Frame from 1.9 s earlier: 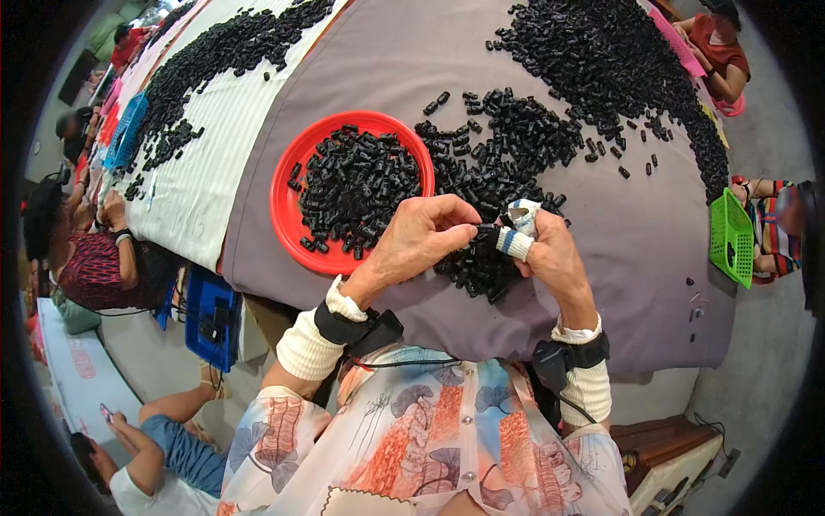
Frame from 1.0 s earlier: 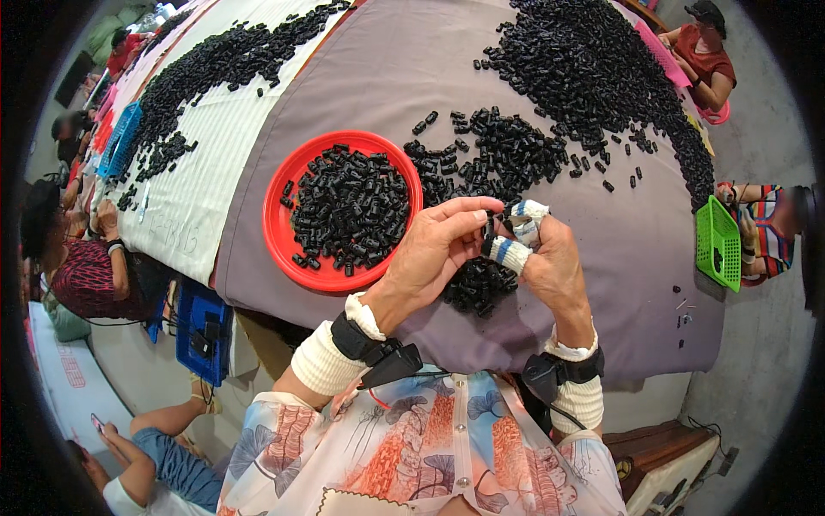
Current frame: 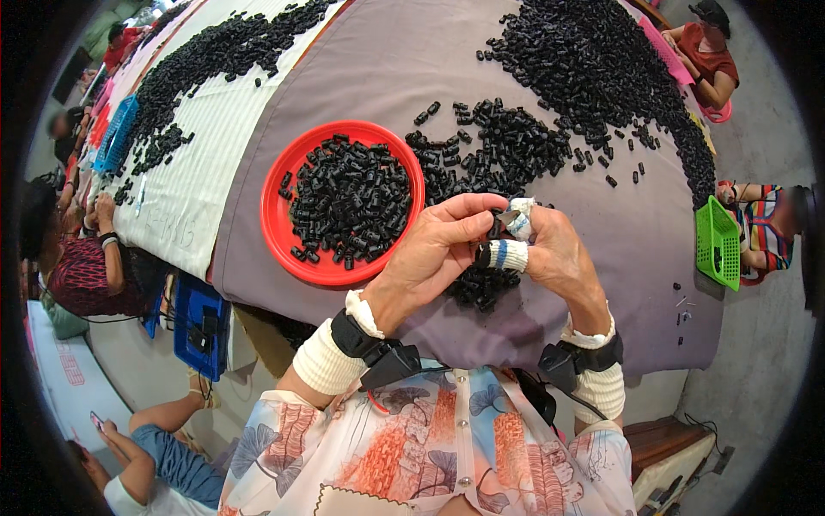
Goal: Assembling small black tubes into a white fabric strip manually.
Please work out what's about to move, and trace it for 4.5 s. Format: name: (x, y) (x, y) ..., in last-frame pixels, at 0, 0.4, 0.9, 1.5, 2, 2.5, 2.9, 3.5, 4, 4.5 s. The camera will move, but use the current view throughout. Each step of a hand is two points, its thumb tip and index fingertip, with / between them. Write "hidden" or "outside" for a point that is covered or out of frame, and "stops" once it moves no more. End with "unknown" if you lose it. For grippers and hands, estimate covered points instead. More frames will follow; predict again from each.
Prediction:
small metal trimming blade: (508, 217) (505, 220) (504, 227) (507, 225) (504, 231) (512, 215) (512, 217) (504, 224) (487, 237) (546, 205)
left hand: (484, 212)/(501, 202) (483, 213)/(502, 204) (487, 215)/(501, 207) (487, 219)/(504, 212) (487, 219)/(500, 212) (484, 220)/(497, 207) (484, 218)/(498, 210) (483, 213)/(499, 211) (469, 206)/(483, 202) (427, 217)/(429, 212)
right hand: (484, 250)/(503, 237) (484, 249)/(507, 243) (483, 251)/(505, 247) (483, 258)/(506, 245) (479, 254)/(499, 249) (484, 250)/(501, 241) (484, 249)/(500, 242) (480, 254)/(502, 247) (472, 257)/(493, 254) (526, 223)/(532, 232)

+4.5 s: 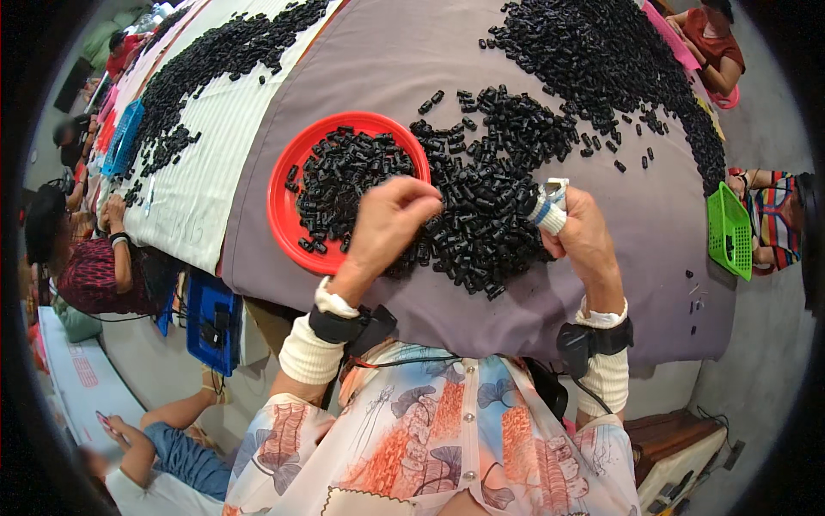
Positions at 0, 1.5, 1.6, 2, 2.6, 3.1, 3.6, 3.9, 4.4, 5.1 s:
small metal trimming blade: (552, 188) (536, 192) (536, 192) (541, 185) (522, 194) (509, 196) (509, 202) (503, 212) (519, 194) (521, 193)
small black plastic tube: hidden (515, 195) (516, 195) (504, 191) (492, 195) (493, 201) (497, 209) (495, 213) (498, 203) (509, 202)
left hand: (433, 204)/(434, 199) (497, 209)/(504, 197) (498, 209)/(504, 197) (489, 195)/(498, 177) (472, 177)/(493, 175) (481, 181)/(503, 180) (489, 187)/(505, 187) (489, 189)/(503, 190) (486, 189)/(503, 181) (495, 194)/(509, 187)
right hand: (533, 206)/(539, 217) (516, 219)/(515, 193) (516, 219)/(515, 195) (508, 213)/(517, 196) (490, 224)/(504, 206) (483, 231)/(499, 218) (483, 232)/(508, 228) (480, 237)/(505, 233) (492, 227)/(508, 218) (493, 225)/(507, 215)

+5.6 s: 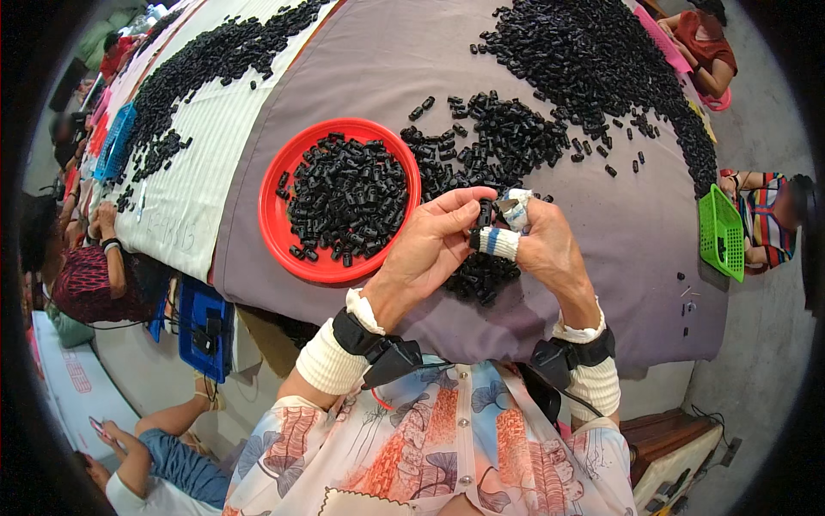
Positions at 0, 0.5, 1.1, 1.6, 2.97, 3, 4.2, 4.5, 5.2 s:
small metal trimming blade: (507, 205) (501, 211) (497, 216) (504, 214) (508, 212) (509, 212) (548, 217) (533, 217) (501, 206)
left hand: (470, 199)/(490, 190) (475, 205)/(494, 197) (478, 207)/(494, 200) (480, 209)/(496, 202) (487, 217)/(498, 204) (487, 217)/(497, 205) (478, 236)/(473, 224) (475, 202)/(485, 194) (475, 203)/(492, 190)
right hand: (480, 235)/(494, 223) (478, 242)/(498, 232) (478, 241)/(496, 238) (479, 246)/(502, 236) (481, 244)/(497, 234) (481, 245)/(497, 235) (531, 232)/(536, 239) (511, 237)/(522, 243) (474, 241)/(500, 229)

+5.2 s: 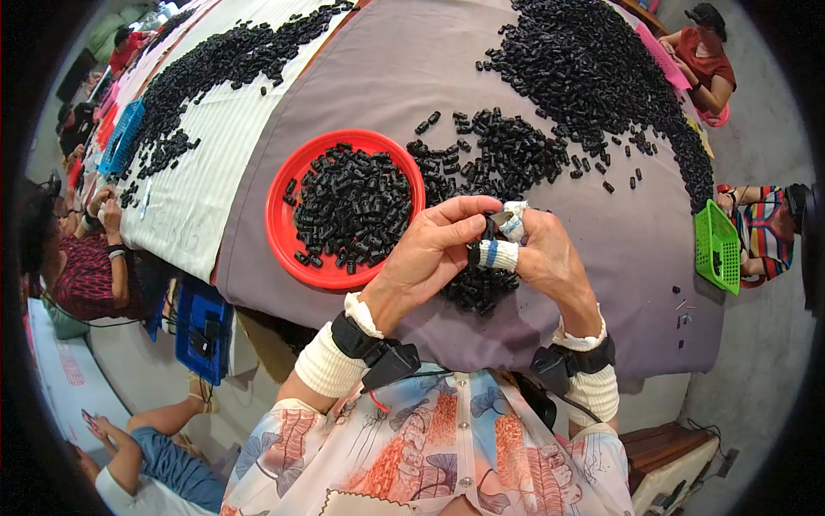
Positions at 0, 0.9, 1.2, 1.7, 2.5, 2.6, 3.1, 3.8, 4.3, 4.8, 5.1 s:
small metal trimming blade: (503, 218) (507, 228) (514, 221) (518, 222) (518, 225) (518, 227) (517, 228) (514, 227) (513, 228) (508, 233) (506, 239)
small black plastic tube: (490, 226) (493, 228) (496, 226) (497, 228) (499, 230) (501, 230) (503, 231) (502, 233) (503, 234) (498, 239) (496, 242)
right hand: (476, 251)/(501, 240) (482, 256)/(500, 247) (486, 250)/(498, 241) (487, 249)/(498, 239) (492, 248)/(502, 248) (492, 248)/(502, 247) (494, 249)/(500, 250) (490, 253)/(503, 251) (489, 253)/(506, 251) (482, 256)/(497, 254) (485, 259)/(503, 257)

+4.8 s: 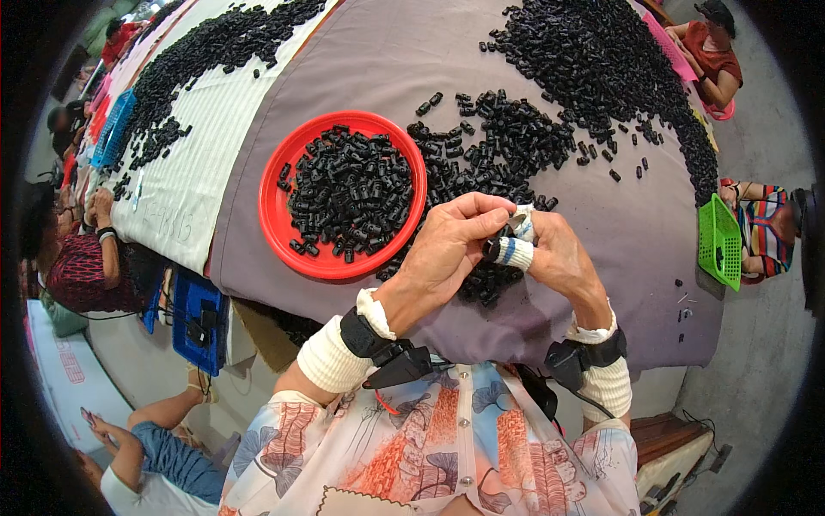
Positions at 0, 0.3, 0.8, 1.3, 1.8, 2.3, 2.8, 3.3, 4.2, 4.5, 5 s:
small metal trimming blade: (516, 223) (513, 229) (519, 222) (514, 229) (524, 216) (508, 209) (559, 203) (566, 217) (526, 191) (535, 195) (533, 200)
small black plastic tube: (505, 230) (503, 232) (509, 232) (505, 234) (511, 222) (483, 213) hidden hidden hidden hidden hidden
left hand: (499, 209)/(510, 206) (498, 210)/(510, 206) (500, 214)/(512, 209) (501, 213)/(511, 209) (503, 220)/(511, 205) (460, 193)/(468, 185) (448, 210)/(448, 201) (497, 212)/(490, 200) (485, 194)/(496, 183) (493, 190)/(511, 177) (508, 198)/(519, 184)
right hand: (488, 248)/(503, 244) (491, 249)/(510, 248) (493, 254)/(507, 240) (492, 251)/(501, 242) (496, 247)/(511, 240) (483, 235)/(499, 232) (544, 221)/(550, 231) (550, 232)/(552, 237) (500, 211)/(509, 216) (502, 227)/(512, 209) (502, 231)/(512, 210)

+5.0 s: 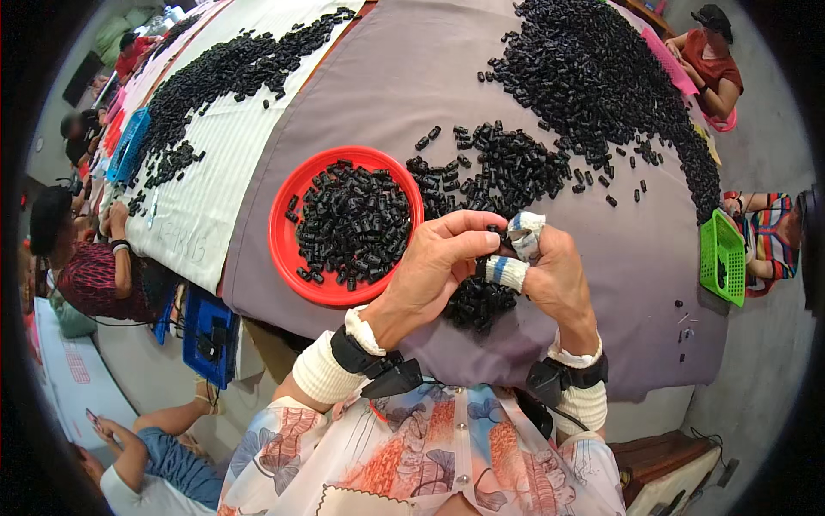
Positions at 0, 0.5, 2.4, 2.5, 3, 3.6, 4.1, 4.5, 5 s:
small metal trimming blade: (517, 235) (520, 233) (508, 237) (509, 237) (506, 242) (511, 242) (507, 246) stops
small black plastic tube: (498, 236) (499, 238) (496, 243) (497, 244) (494, 250) (494, 249) (495, 254) stops
right hand: (487, 265)/(498, 245) (489, 263)/(499, 242) (483, 267)/(502, 261) (483, 267)/(502, 261) (482, 270)/(499, 263) (481, 276)/(501, 264) stops

